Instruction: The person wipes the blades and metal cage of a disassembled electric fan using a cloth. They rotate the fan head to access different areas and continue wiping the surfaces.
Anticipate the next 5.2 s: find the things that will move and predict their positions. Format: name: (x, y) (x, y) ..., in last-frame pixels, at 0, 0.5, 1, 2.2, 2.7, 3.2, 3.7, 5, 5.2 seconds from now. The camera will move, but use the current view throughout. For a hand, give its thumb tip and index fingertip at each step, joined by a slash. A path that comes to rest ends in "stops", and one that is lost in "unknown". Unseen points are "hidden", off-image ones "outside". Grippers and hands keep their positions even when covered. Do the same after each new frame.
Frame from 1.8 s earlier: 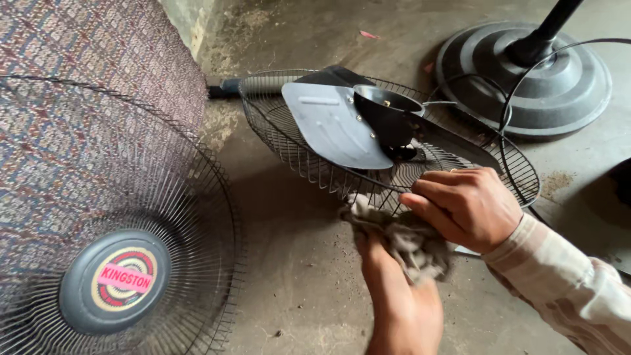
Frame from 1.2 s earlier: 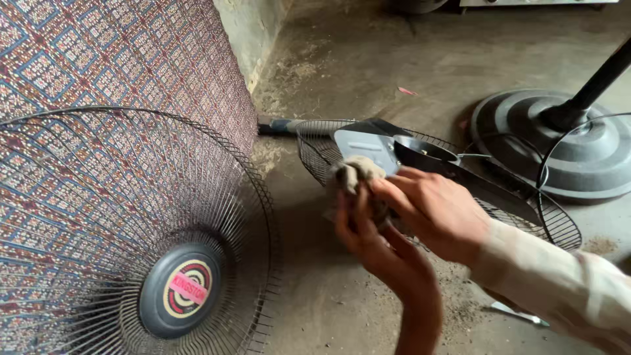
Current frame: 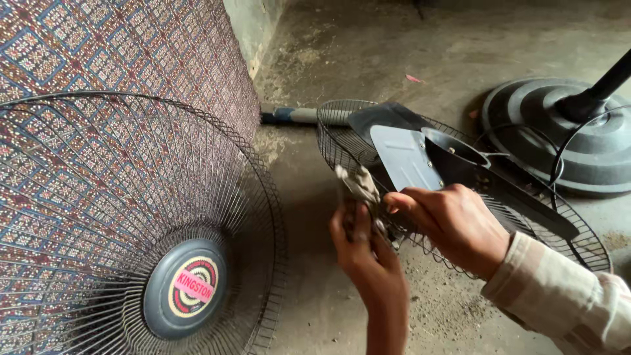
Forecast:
grey-beige cloth: (361, 192) (349, 166) (321, 176) (359, 226) (311, 128) (287, 157) (376, 218) (339, 175) (348, 194)
fan head with grey blades and rear wire cage: (452, 181) (456, 187) (452, 173) (457, 177) (463, 171) (462, 170) (459, 177) (453, 179) (451, 176)
left hand: (372, 229)/(362, 202) (351, 208)/(347, 168) (311, 196)/(298, 159) (342, 193)/(347, 185) (316, 155)/(314, 138) (291, 170)/(280, 151) (360, 206)/(360, 192) (375, 212)/(368, 192) (385, 226)/(377, 205)
right hand: (396, 203)/(391, 201) (417, 215)/(410, 218) (392, 194)/(402, 199) (383, 197)/(399, 204) (393, 203)/(409, 210) (390, 197)/(401, 206) (377, 182)/(389, 193) (376, 175)/(383, 181) (374, 185)/(384, 185)

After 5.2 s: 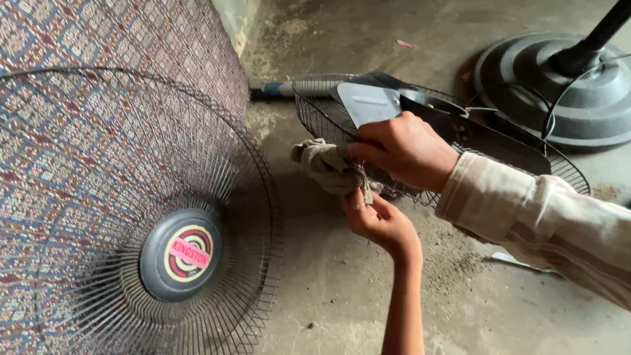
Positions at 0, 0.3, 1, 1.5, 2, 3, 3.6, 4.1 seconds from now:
grey-beige cloth: (331, 167) (390, 197) (412, 218) (347, 175) (308, 123) (454, 230) (459, 257) (399, 193)
fan head with grey blades and rear wire cage: (432, 138) (429, 139) (437, 145) (437, 143) (472, 143) (450, 173) (461, 154) (464, 160)
left hand: (371, 196)/(361, 175) (409, 212)/(408, 188) (374, 224)/(366, 208) (365, 198)/(351, 184) (284, 133)/(266, 104) (330, 132)/(298, 116) (390, 153)/(342, 120) (375, 153)/(337, 124)
right hand: (353, 154)/(365, 154) (360, 153)/(360, 158) (357, 153)/(363, 154) (363, 157)/(366, 156) (375, 134)/(369, 95) (498, 255)/(465, 211) (430, 223)/(443, 208) (417, 237)/(409, 216)

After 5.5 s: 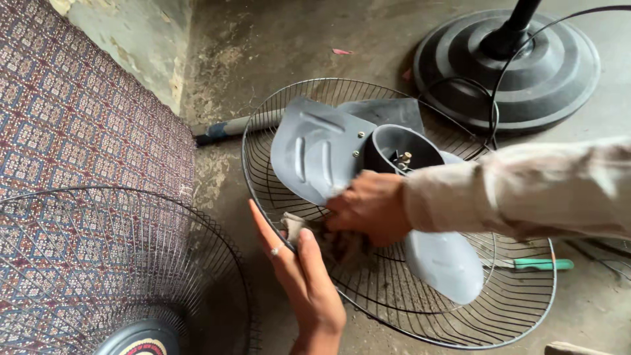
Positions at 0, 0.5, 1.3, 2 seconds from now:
grey-beige cloth: (330, 242) (377, 257) (389, 261) (377, 269)
left hand: (302, 232)/(254, 204) (291, 199)/(259, 192) (286, 227)/(271, 210) (289, 235)/(277, 221)
right hand: (373, 234)/(338, 228) (411, 245)/(378, 236) (403, 259)/(381, 239) (414, 271)/(371, 256)

